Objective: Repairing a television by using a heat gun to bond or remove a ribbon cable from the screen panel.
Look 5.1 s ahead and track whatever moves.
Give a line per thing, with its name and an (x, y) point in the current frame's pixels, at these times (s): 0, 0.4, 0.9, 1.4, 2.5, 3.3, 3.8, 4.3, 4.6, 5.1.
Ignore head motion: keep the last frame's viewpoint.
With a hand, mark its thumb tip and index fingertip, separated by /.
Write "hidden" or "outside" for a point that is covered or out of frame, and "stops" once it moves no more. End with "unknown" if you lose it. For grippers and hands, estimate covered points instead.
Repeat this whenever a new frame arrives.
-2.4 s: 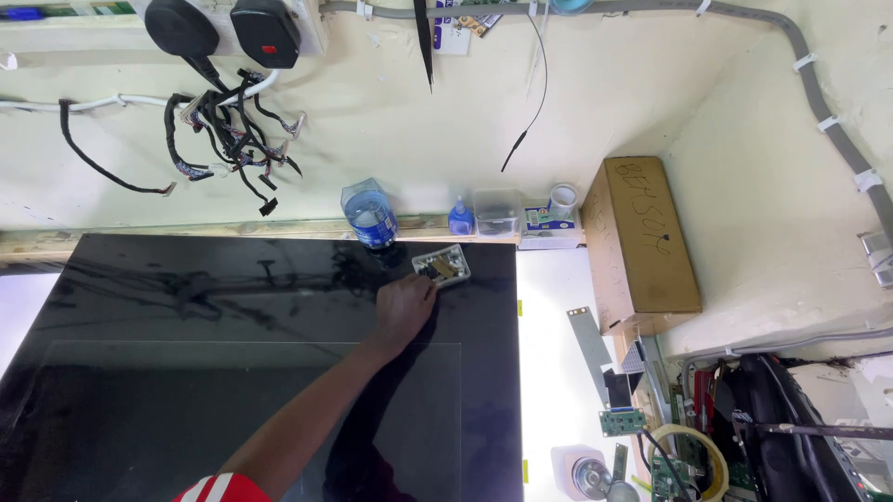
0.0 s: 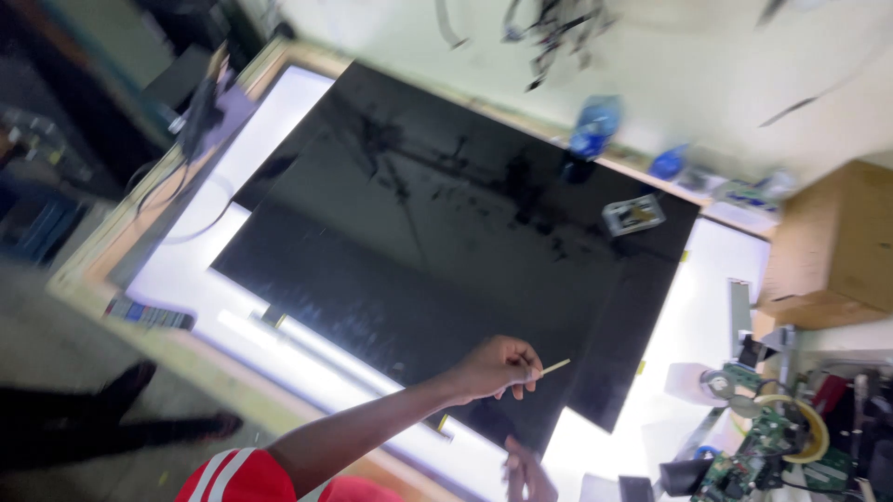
black heat gun with metal nozzle: (204, 109) (204, 109) (204, 109) (204, 109) (204, 109) (204, 109) (205, 129) (183, 162) (164, 191) (37, 190)
TV remote control with colored buttons: (149, 315) (149, 315) (149, 315) (149, 315) (149, 315) (149, 315) (149, 315) (149, 315) (149, 315) (156, 273)
thin wooden stick: (553, 368) (380, 441) (284, 409) (285, 339) hidden hidden hidden (270, 335) (228, 344) (252, 341)
left hand: (538, 372)/(536, 377) (368, 448)/(368, 457) (262, 353)/(266, 341) (268, 340)/(269, 341) (201, 373)/(211, 374) (198, 189)/(194, 197) (198, 125)/(229, 134) unknown

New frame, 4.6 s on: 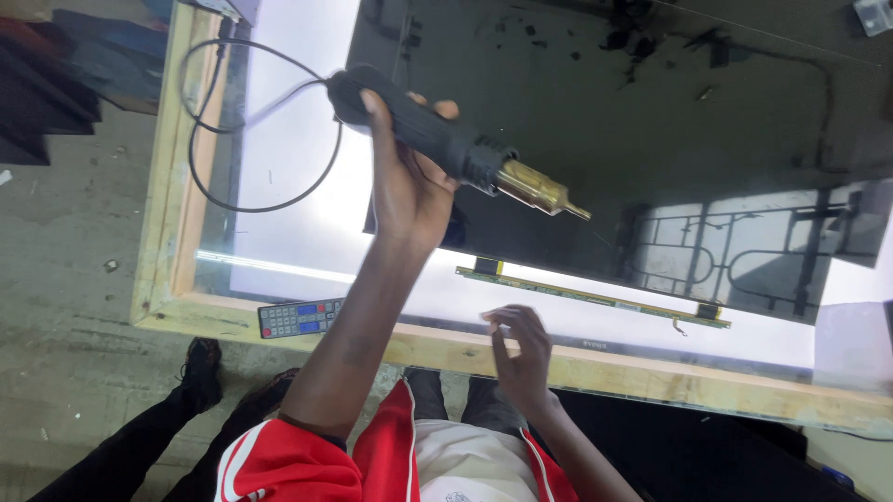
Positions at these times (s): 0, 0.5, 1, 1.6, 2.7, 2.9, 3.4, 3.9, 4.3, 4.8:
black heat gun with metal nozzle: (440, 141) (217, 209) (447, 175) (450, 165) (464, 173) (466, 174) (463, 169) (548, 120) (537, 130) (532, 150)
TV remote control with colored buttons: (307, 318) (301, 257) (271, 261) stops
thin wooden stick: (487, 317) (502, 302) (516, 289) (504, 274) stops
left hand: (364, 97)/(412, 100) (172, 207)/(195, 175) (456, 198)/(464, 166) (461, 212)/(469, 172) (488, 233)/(480, 204) (497, 232)/(484, 208) (492, 230)/(482, 207) (545, 170)/(537, 152) (530, 156)/(555, 143) (532, 163)/(562, 154)
right hand: (488, 322)/(480, 322) (314, 316)/(312, 314) (519, 298)/(518, 291) (516, 283)/(509, 280) (516, 279)/(506, 281) (516, 279)/(505, 281) (515, 281)/(508, 282) stops

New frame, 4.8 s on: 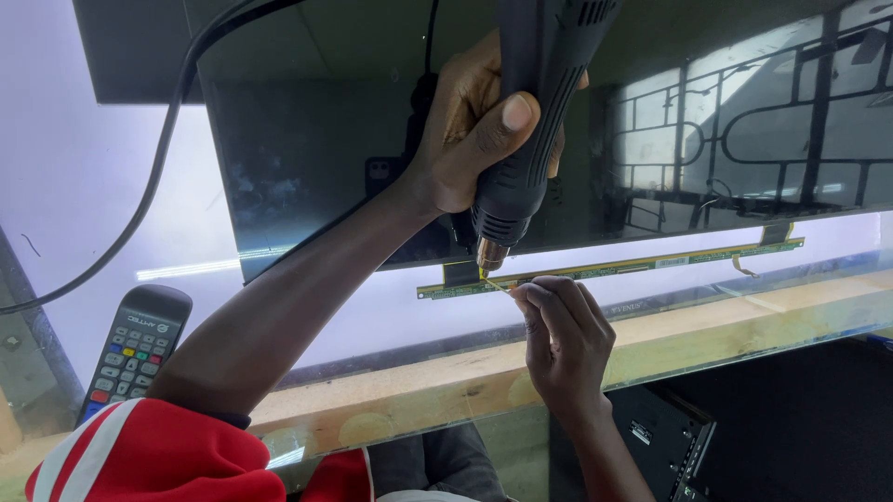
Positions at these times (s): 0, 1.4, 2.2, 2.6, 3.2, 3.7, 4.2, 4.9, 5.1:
black heat gun with metal nozzle: (537, 95) (564, 107) (568, 108) (573, 113) (575, 116) (593, 118) (603, 119) (598, 117) (596, 115)
left hand: (524, 113)/(571, 70) (549, 142)/(594, 103) (556, 143)/(591, 116) (559, 146)/(585, 129) (562, 147)/(591, 129) (568, 164)/(605, 132) stops
right hand: (520, 298)/(515, 296) (516, 306)/(510, 305) (511, 311)/(504, 308) (511, 310)/(502, 306) (509, 314)/(501, 308) (512, 314)/(501, 308) (511, 314)/(500, 307) (506, 311)/(497, 305) (504, 313)/(493, 305)

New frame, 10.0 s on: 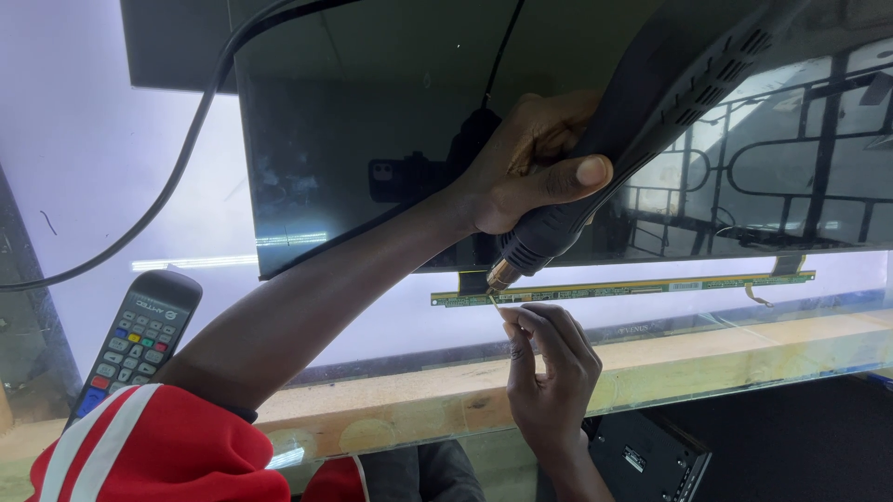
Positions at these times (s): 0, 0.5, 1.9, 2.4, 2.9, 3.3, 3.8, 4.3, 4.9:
left hand: (602, 167)/(639, 151) (601, 168)/(640, 152) (605, 170)/(631, 160) (605, 174)/(631, 161) (605, 170)/(630, 162) (606, 171)/(623, 165) (602, 169)/(624, 165) (602, 170)/(621, 167) (603, 170)/(632, 164)

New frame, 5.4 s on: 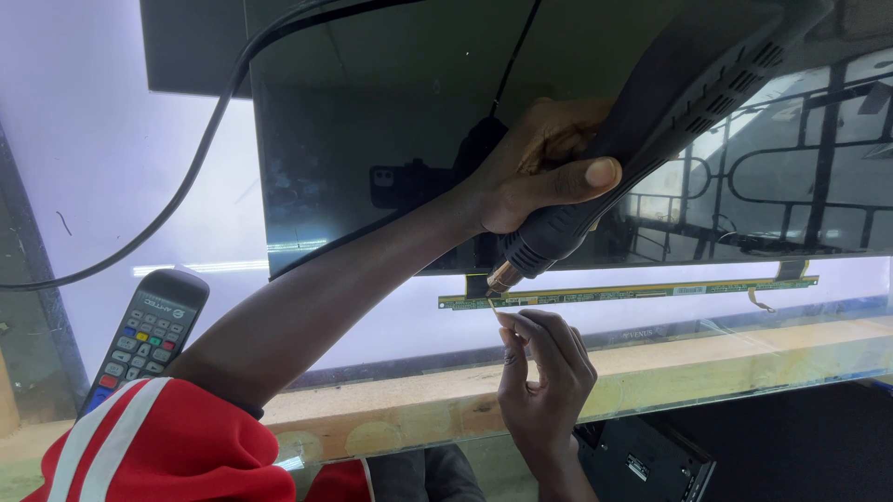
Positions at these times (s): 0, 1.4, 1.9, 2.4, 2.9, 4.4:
left hand: (611, 171)/(636, 171) (609, 170)/(628, 170) (606, 166)/(620, 169) (606, 166)/(636, 167) (604, 167)/(659, 159) (608, 171)/(620, 172)

